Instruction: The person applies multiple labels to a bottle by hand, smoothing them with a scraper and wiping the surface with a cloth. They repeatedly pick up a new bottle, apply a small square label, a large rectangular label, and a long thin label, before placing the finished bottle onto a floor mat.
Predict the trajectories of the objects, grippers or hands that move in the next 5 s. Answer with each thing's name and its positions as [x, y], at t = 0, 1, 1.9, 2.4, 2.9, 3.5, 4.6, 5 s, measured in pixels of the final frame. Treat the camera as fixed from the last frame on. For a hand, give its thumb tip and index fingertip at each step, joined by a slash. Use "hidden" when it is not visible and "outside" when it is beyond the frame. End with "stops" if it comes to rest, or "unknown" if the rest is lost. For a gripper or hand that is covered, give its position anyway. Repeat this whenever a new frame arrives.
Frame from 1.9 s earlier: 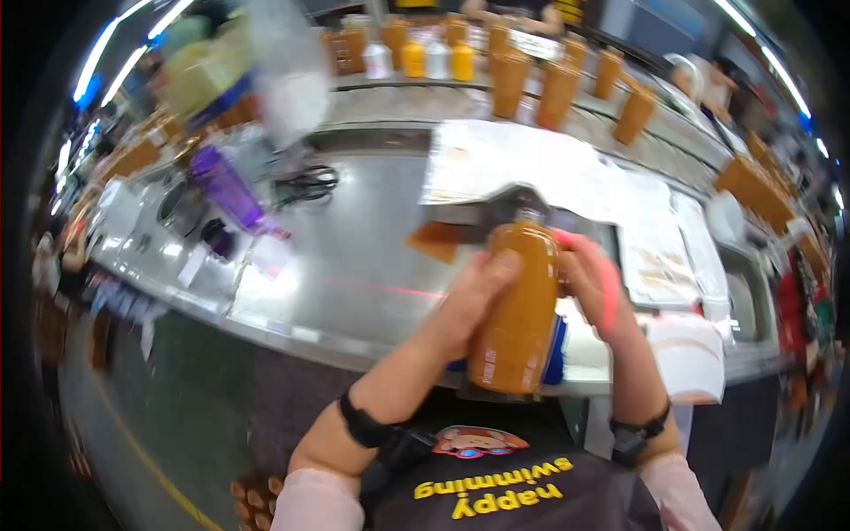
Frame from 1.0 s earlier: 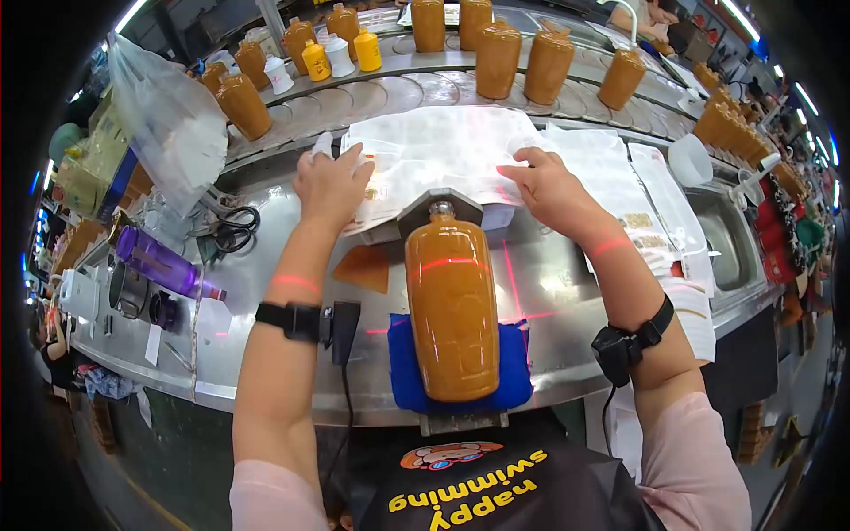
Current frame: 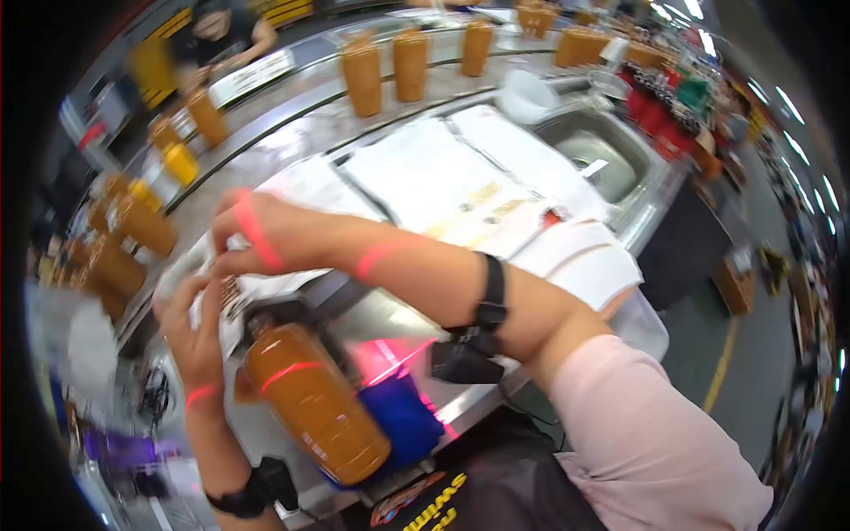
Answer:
green scraper: hidden hidden [334, 235] hidden hidden hidden hidden [338, 378]
large gold-character label: hidden [473, 163] [322, 337] [302, 425] [295, 407] [291, 405] [289, 399] [289, 396]
left hand: [216, 285]/[215, 276] [360, 492]/[271, 416] [371, 464]/[269, 424] [295, 469]/[242, 394] [299, 429]/[247, 373] [292, 427]/[244, 370] stops
right hand: [224, 274]/[229, 255] [467, 158]/[475, 152] [329, 313]/[342, 298] [276, 392]/[282, 376] [269, 375]/[276, 361] [274, 369]/[284, 358] [297, 373]/[293, 331] [321, 414]/[301, 328]

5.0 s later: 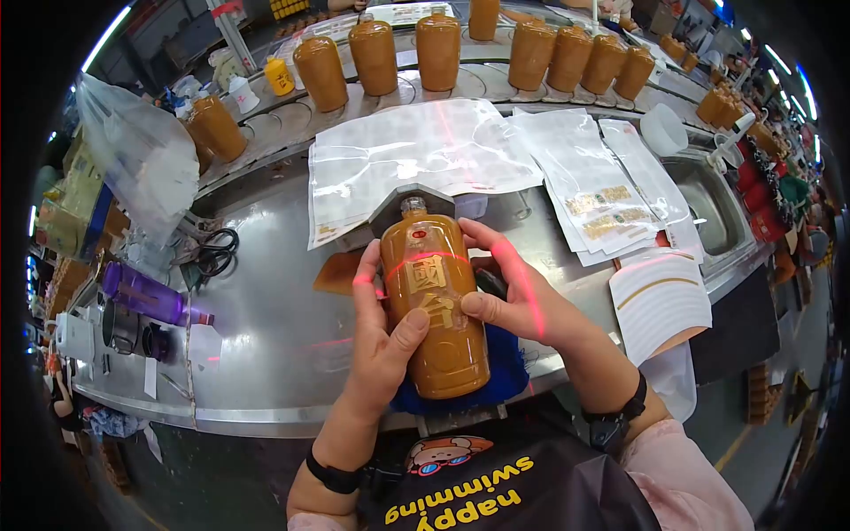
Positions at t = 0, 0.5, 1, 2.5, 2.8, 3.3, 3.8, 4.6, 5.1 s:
green scraper: [489, 281] [488, 285] [487, 285] [494, 243] [468, 233] [473, 240] hidden hidden hidden
small white cloth: hidden hidden hidden hidden hidden hidden [405, 215] [401, 210] [392, 253]
left hand: [421, 310]/[380, 243] [417, 311]/[378, 245] [415, 283]/[380, 237] [405, 245]/[397, 222] [413, 240]/[399, 220] [402, 235]/[393, 216] [389, 237]/[396, 212] [406, 227]/[398, 202] [420, 291]/[419, 261]
right hand: [464, 307]/[462, 225] [460, 315]/[463, 225] [451, 318]/[464, 223] [479, 219]/[467, 205] [446, 210]/[429, 196] [484, 266]/[437, 231] [488, 268]/[447, 232] [477, 262]/[440, 225] [474, 240]/[447, 208]

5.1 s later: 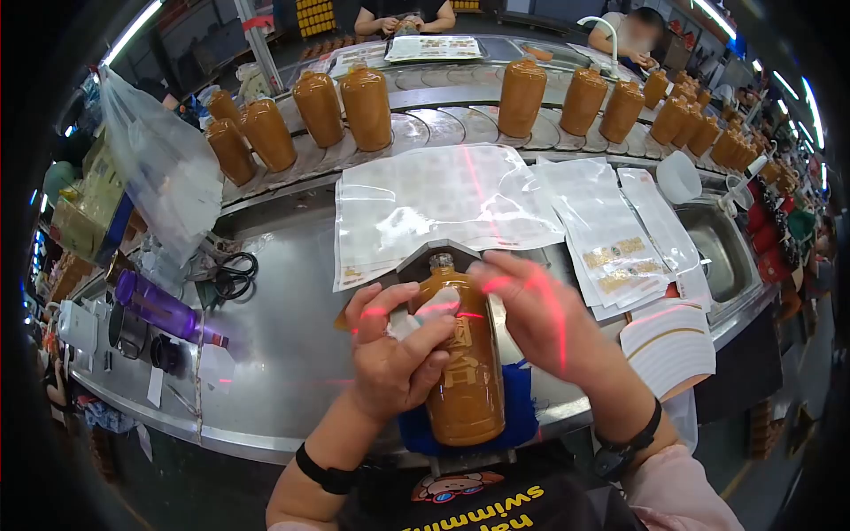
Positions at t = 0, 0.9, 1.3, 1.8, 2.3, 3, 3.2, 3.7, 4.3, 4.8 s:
brown ceramic bottle: [458, 356] [456, 354] [454, 357] [456, 353] [468, 359] [458, 357] [457, 357] [437, 362] [452, 357] [460, 373]
green scraper: hidden [498, 269] [471, 248] [494, 331] [523, 390] hidden hidden hidden hidden hidden
small white cloth: [425, 312] [413, 322] [403, 339] [458, 376] [445, 356] [409, 389] [410, 383] hidden hidden hidden
large gold-character label: [458, 345] [457, 340] [454, 340] [454, 336] [464, 331] [449, 339] [447, 342] [409, 357] [439, 347] [461, 366]
long thin gold label with green seal: [614, 252] [614, 252] [614, 252] [614, 252] [614, 252] [606, 250] [604, 249] [600, 212] [615, 192] [509, 396]
left hand: [449, 350]/[450, 322] [433, 371]/[427, 335] [418, 388]/[404, 348] [470, 433]/[477, 384] [456, 405]/[458, 353] [472, 435]/[411, 373] [471, 432]/[412, 372] [451, 433]/[391, 375] [467, 442]/[409, 372] [494, 455]/[503, 421]
right hand: [501, 304]/[480, 273] [493, 263]/[494, 242] [458, 296]/[452, 277] [490, 314]/[489, 305] [514, 381]/[515, 364] [612, 276]/[608, 253] [645, 251]/[636, 241] [608, 188]/[616, 173] [625, 171]/[624, 164] [564, 446]/[586, 432]

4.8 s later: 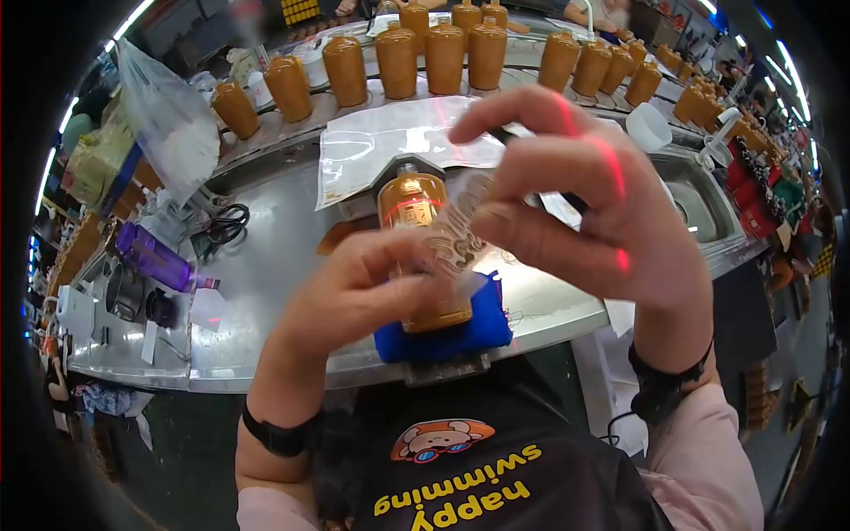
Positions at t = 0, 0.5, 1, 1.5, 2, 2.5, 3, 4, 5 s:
long thin gold label with green seal: [456, 236] [448, 293] [448, 288] [446, 288] [446, 290] [438, 290] [430, 290] [422, 288] [429, 289]
left hand: [439, 279]/[450, 255] [404, 296]/[397, 307] [403, 286]/[391, 295] [402, 284]/[392, 296] [402, 286]/[387, 296] [395, 285]/[384, 280] [413, 298]/[380, 253] [426, 334]/[381, 254] [390, 292]/[387, 298]
right hand: [490, 222]/[510, 209] [504, 287]/[505, 288] [503, 282]/[506, 290] [497, 282]/[498, 282] [492, 284]/[491, 283] [489, 279]/[487, 260] [452, 299]/[464, 239] [462, 322]/[461, 245] [463, 327]/[449, 270]

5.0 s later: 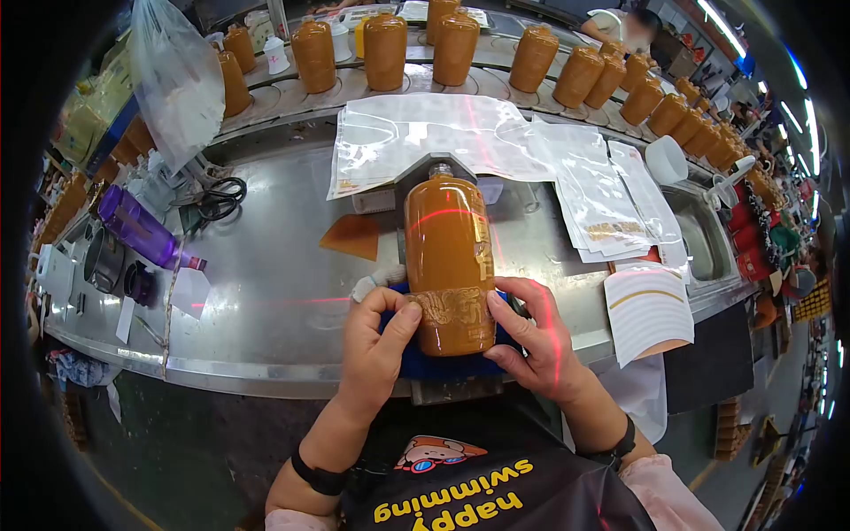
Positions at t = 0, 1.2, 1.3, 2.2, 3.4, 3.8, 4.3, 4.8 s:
green scraper: hidden [527, 308] [538, 301] [510, 263] hidden hidden hidden hidden
small white cloth: [376, 281] [390, 294] [390, 298] [389, 250] [400, 273] [398, 267] [383, 263] [400, 231]
large gold-character label: [481, 244] [435, 248] [423, 253] hidden hidden hidden hidden hidden
long thin gold label with green seal: [450, 307] [452, 309] [450, 309] [456, 309] [469, 309] [469, 308] [461, 309] [467, 310]
left hand: [412, 309]/[407, 313] [466, 357]/[412, 274] [463, 361]/[407, 276] [445, 317]/[423, 244] [441, 330]/[463, 306] [440, 328]/[461, 303] [427, 313]/[433, 299] [441, 295]/[408, 233]
right hand: [486, 353]/[487, 296] [495, 350]/[497, 299] [504, 343]/[506, 296] [497, 257]/[473, 240] [468, 344]/[509, 307] [481, 326]/[508, 309] [495, 302]/[503, 299] [498, 295]/[507, 293]

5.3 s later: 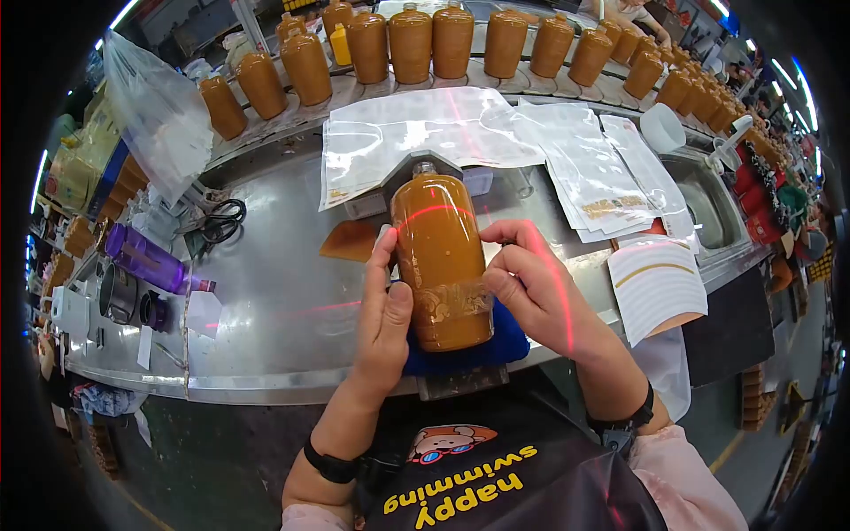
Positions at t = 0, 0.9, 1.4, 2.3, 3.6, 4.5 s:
green scraper: hidden hidden hidden hidden [516, 301] [480, 366]
small white cloth: [385, 236] hidden hidden hidden [426, 299] [384, 288]
right hand: [484, 285]/[496, 281] [472, 308]/[487, 299] [481, 295]/[495, 291] [486, 294]/[496, 290] [519, 287]/[517, 259] [502, 331]/[496, 319]

